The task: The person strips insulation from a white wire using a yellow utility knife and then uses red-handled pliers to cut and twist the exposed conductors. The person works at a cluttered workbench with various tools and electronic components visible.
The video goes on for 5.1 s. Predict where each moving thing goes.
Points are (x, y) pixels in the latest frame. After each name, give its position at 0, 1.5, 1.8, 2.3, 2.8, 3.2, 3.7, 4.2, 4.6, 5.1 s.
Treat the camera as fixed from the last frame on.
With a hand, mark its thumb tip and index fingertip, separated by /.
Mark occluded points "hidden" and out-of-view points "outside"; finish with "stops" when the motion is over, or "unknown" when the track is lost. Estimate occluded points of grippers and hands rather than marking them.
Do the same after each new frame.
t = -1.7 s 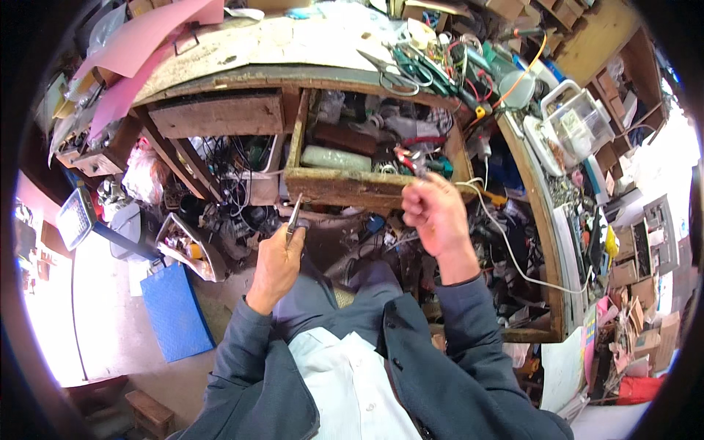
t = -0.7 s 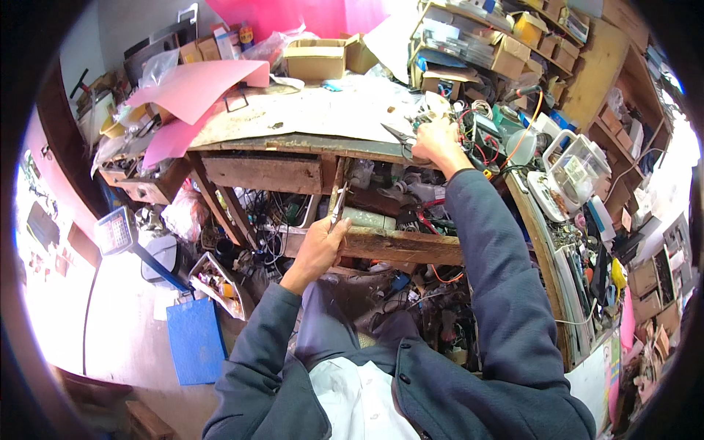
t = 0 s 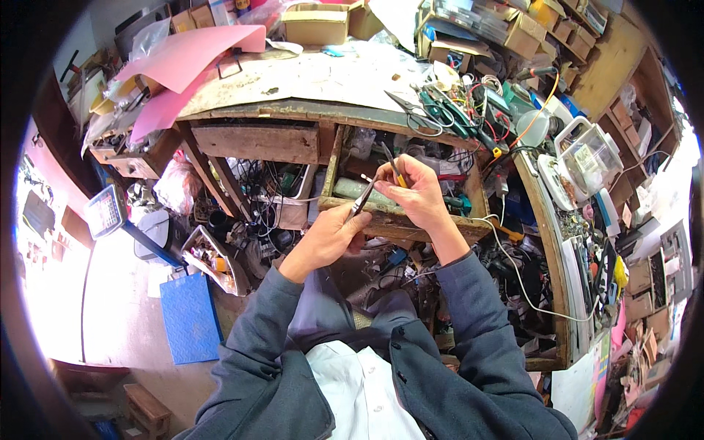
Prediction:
silver needle-nose pliers: (359, 205) (359, 220) (358, 222) (358, 224) (351, 227) (353, 230) (353, 238) (355, 242) (354, 244) (349, 243)
yellow-handled pliers: (397, 174) (401, 222) (399, 217) (392, 221) (385, 231) (393, 234) (389, 234) (395, 241) (396, 243) (388, 239)
short white wire piece: (366, 178) (379, 205) (379, 208) (380, 211) (371, 211) (375, 217) (376, 226) (379, 230) (373, 227) (367, 224)
left hand: (368, 215)/(363, 227) (347, 239)/(341, 235) (339, 238)/(338, 239) (338, 239)/(338, 238) (343, 251)/(338, 247) (340, 251)/(335, 246) (334, 252)/(331, 249) (339, 255)/(333, 251) stops
right hand: (376, 185)/(387, 184) (401, 232)/(406, 226) (399, 235)/(402, 229) (398, 239)/(402, 234) (385, 240)/(396, 238) (395, 243)/(402, 237) (399, 246)/(402, 239) (401, 248)/(406, 244) (396, 249)/(408, 244) (389, 247)/(405, 240)

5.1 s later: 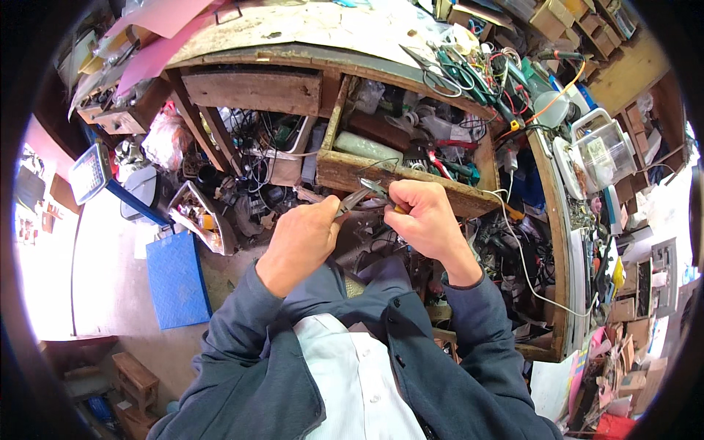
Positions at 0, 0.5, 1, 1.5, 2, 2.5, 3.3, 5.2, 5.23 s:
silver needle-nose pliers: (348, 203) (342, 197) (342, 198) (335, 205) (334, 208) (333, 208) (332, 215) stops
yellow-handled pliers: (393, 202) (399, 200) (396, 204) (394, 212) (394, 208) (387, 208) (387, 220) (376, 217) (376, 217)
short white wire piece: (370, 184) (377, 185) (373, 192) (371, 201) (369, 202) (365, 199) (366, 211) stops
left hand: (338, 218)/(331, 212) (317, 210)/(320, 199) (320, 210)/(329, 181) (323, 205)/(311, 208) (326, 201)/(311, 211) (323, 199)/(309, 209) (311, 225)/(309, 212) (312, 228)/(305, 223) (312, 229)/(306, 223)
right hand: (393, 212)/(413, 205) (403, 208)/(411, 202) (401, 211)/(407, 204) (398, 221)/(406, 212) (399, 228)/(418, 218) (393, 230)/(418, 217) (394, 228)/(398, 221) stops

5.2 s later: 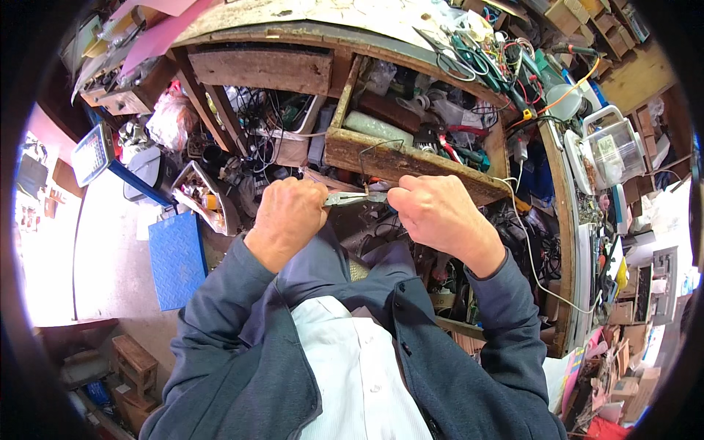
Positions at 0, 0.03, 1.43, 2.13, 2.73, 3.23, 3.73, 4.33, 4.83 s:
silver needle-nose pliers: (339, 198) (339, 198) (337, 195) (342, 220) (367, 223) (368, 221) (365, 217) stops
yellow-handled pliers: (387, 198) (387, 198) (399, 196) (405, 192) (396, 207) (395, 214) (399, 218) stops
short white wire piece: (375, 196) (375, 196) (374, 181) (385, 168) (379, 181) (375, 182) (377, 186) stops
left hand: (321, 208)/(314, 202) (320, 208)/(314, 202) (322, 205)/(314, 202) (357, 237)/(366, 227) (376, 244)/(383, 217) (376, 237)/(385, 219) (372, 234)/(382, 233) (364, 233)/(364, 213) (367, 235)/(363, 206)
right hand: (407, 209)/(412, 207) (405, 208)/(411, 207) (396, 205)/(418, 199) (399, 199)/(423, 202) (392, 210)/(412, 218) (392, 219)/(407, 222) (391, 220)/(413, 226) (381, 224)/(402, 236) (382, 221)/(399, 233)

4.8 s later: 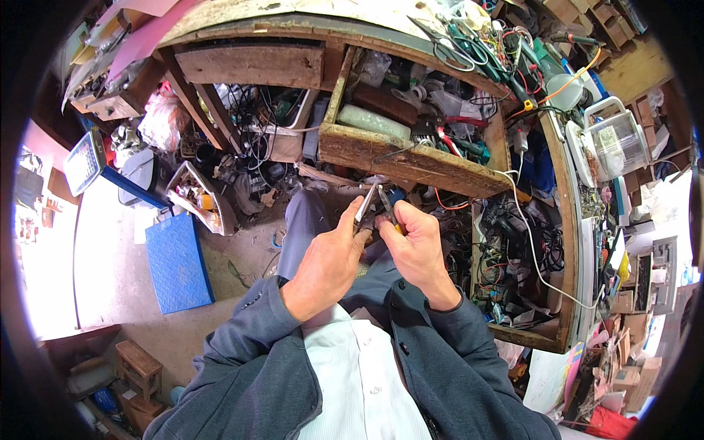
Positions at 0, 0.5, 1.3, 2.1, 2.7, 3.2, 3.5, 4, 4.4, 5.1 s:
yellow-handled pliers: (393, 218) (386, 219) (387, 220) (384, 222) (383, 224) (386, 227) (397, 225) (392, 214) (391, 203) (400, 225)
left hand: (365, 235)/(361, 204) (366, 231)/(366, 212) (364, 233)/(364, 209) (366, 234)/(368, 218) (368, 237)/(367, 232) (373, 236)/(370, 233) (378, 240)/(381, 242) stops
right hand: (381, 220)/(399, 231) (380, 221)/(393, 227) (380, 224)/(395, 230) (376, 224)/(391, 232) (376, 224)/(388, 220) (375, 223)/(390, 228) (383, 223)/(398, 235) (386, 219)/(387, 235) (403, 214)/(403, 218) (394, 230)/(408, 217)

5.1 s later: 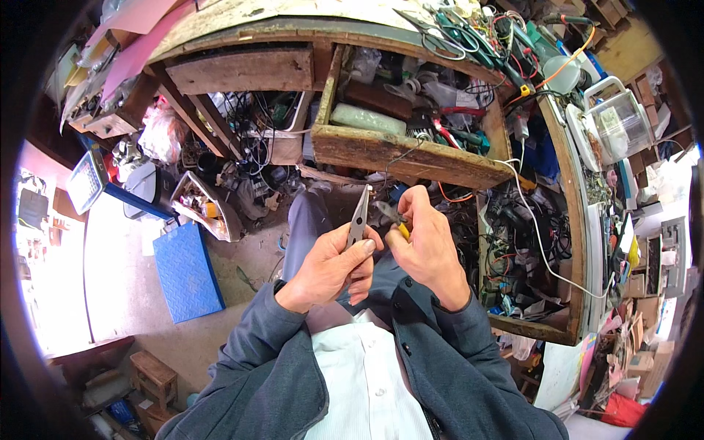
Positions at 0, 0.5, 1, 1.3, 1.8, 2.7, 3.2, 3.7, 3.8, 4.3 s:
yellow-handled pliers: (399, 223) (401, 219) (396, 217) (387, 207) (393, 221) (386, 216) (389, 217) (391, 213) (388, 212) (391, 222)
right hand: (394, 228)/(407, 214) (396, 222)/(414, 227) (391, 222)/(404, 217) (391, 219)/(403, 224) (387, 222)/(403, 227) (379, 222)/(393, 221) (385, 218)/(398, 219) (372, 217)/(388, 227) (373, 211)/(393, 223) (394, 223)/(401, 222)

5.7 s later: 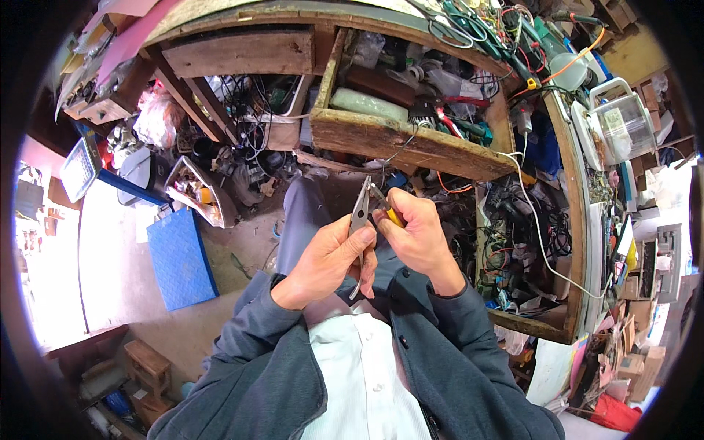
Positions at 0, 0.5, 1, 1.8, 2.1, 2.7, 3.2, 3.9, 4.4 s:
silver needle-nose pliers: (360, 216) (355, 222) (353, 221) (359, 235) (358, 223) (353, 224) (351, 225) (351, 223) (356, 227)
yellow-handled pliers: (391, 212) (384, 218) (374, 213) (388, 238) (387, 228) (373, 218) (373, 217) (370, 220) (381, 231)
left hand: (366, 227)/(369, 244) (367, 239)/(377, 226) (373, 232)/(371, 238) (370, 240)/(362, 266) (365, 232)/(367, 253) stops
right hand: (378, 217)/(398, 220) (384, 222)/(394, 218) (379, 229)/(386, 223) (380, 241)/(394, 242) (375, 233)/(390, 236) (382, 231)/(389, 228) (385, 230)/(390, 226) (379, 233)/(385, 229) (374, 235)/(391, 231)

